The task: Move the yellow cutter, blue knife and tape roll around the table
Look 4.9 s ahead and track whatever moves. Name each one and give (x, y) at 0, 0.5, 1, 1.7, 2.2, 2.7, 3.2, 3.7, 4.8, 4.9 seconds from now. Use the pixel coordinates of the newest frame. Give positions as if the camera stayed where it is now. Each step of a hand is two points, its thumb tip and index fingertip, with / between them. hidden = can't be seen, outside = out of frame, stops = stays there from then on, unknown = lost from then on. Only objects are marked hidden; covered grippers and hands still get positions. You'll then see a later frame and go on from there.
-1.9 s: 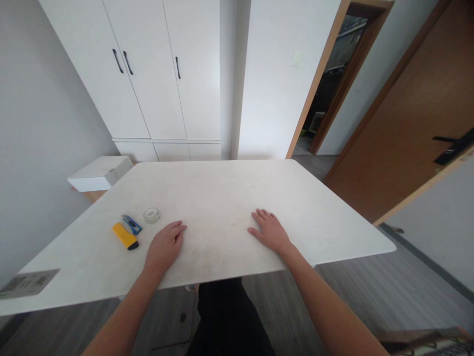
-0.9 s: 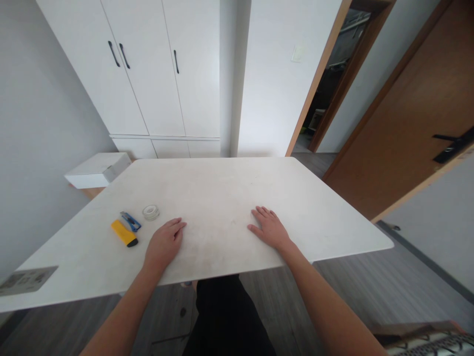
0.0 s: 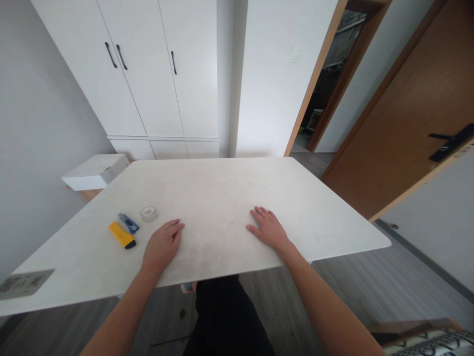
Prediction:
clear tape roll stack: (149, 214) (149, 214) (149, 214) (148, 216) (147, 216) (147, 217) (148, 216) (147, 216) (223, 216) (222, 217)

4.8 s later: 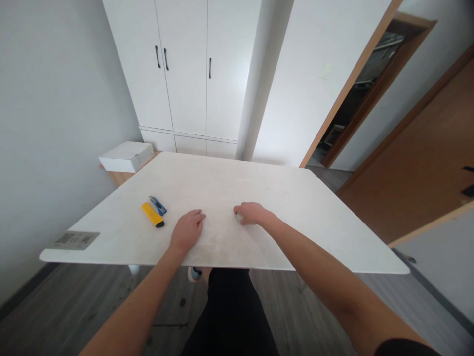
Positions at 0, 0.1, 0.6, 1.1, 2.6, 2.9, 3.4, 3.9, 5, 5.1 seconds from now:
clear tape roll stack: (240, 215) (239, 215) (243, 214) (238, 215) (300, 208) stops
yellow box cutter: (153, 215) (153, 215) (153, 215) (153, 215) (153, 215) (153, 215) (150, 208) (259, 219) (305, 224) (305, 224)
right hand: (242, 224)/(235, 214) (243, 226)/(234, 212) (264, 228)/(258, 210) (241, 224)/(234, 215) (240, 211)/(241, 211) (157, 217)/(160, 216) (159, 208)/(155, 207) (264, 227)/(264, 223) (245, 211)/(242, 211) (213, 207)/(211, 208)

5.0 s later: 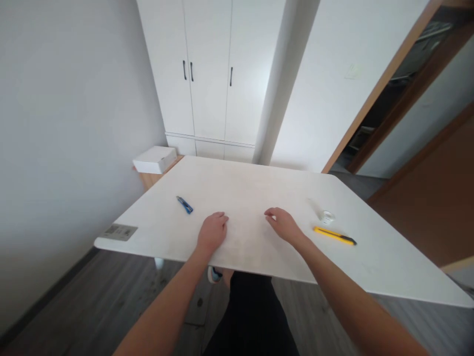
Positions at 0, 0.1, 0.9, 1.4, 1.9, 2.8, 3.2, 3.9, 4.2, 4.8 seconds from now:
blue utility knife: (185, 205) (185, 205) (249, 209) (336, 246) (340, 245) stops
right hand: (268, 216)/(264, 216) (236, 210)/(233, 211) (256, 213)/(253, 211) (349, 251)/(340, 245) (257, 234)/(258, 219) stops

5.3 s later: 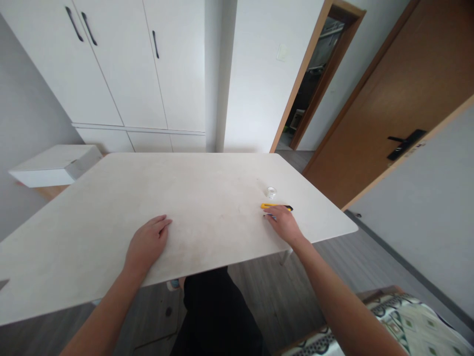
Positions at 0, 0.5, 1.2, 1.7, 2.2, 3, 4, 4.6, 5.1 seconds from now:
clear tape roll stack: (271, 192) (271, 192) (271, 192) (270, 194) (254, 191) (120, 217) (126, 212) stops
yellow box cutter: (276, 206) (276, 206) (273, 207) (272, 188) (251, 187) (101, 214) hidden (101, 228) (101, 228)
blue utility knife: (273, 217) (277, 212) (275, 207) (276, 189) (254, 185) (100, 210) hidden (74, 253) (74, 253)
right hand: (267, 215)/(262, 212) (280, 215)/(274, 212) (280, 212)/(275, 205) (273, 193)/(274, 185) (253, 193)/(253, 186) (113, 219)/(113, 208) unknown

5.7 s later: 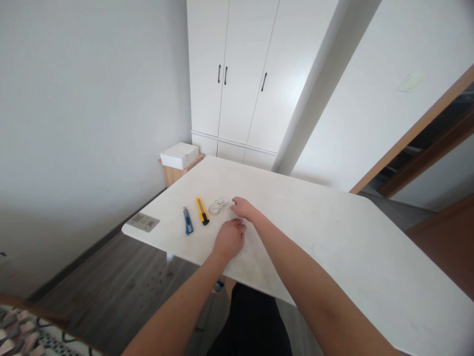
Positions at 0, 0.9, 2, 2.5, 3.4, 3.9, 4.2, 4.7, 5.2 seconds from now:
clear tape roll stack: (218, 206) (218, 206) (218, 206) (218, 206) (218, 204) (215, 206) (211, 209) (212, 210) (233, 203)
right hand: (232, 207)/(232, 202) (322, 265)/(325, 252) unknown

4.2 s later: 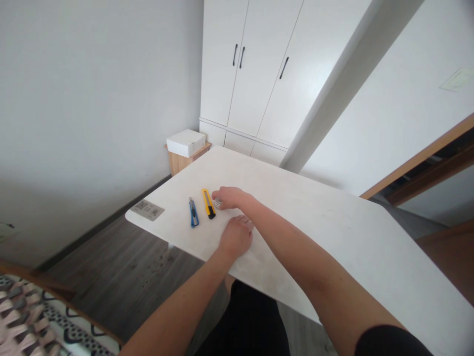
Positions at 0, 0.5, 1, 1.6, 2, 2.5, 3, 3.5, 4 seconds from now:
clear tape roll stack: (218, 203) (219, 203) (241, 198) (284, 245) (289, 245) (289, 245) (286, 246) (285, 247) (344, 249)
right hand: (220, 208)/(213, 199) (222, 208)/(214, 202) (243, 205)/(237, 197) (290, 252)/(280, 241) (309, 274)/(297, 239) (310, 265)/(300, 238) (290, 255)/(279, 242) (288, 255)/(278, 242) (341, 256)/(330, 241)

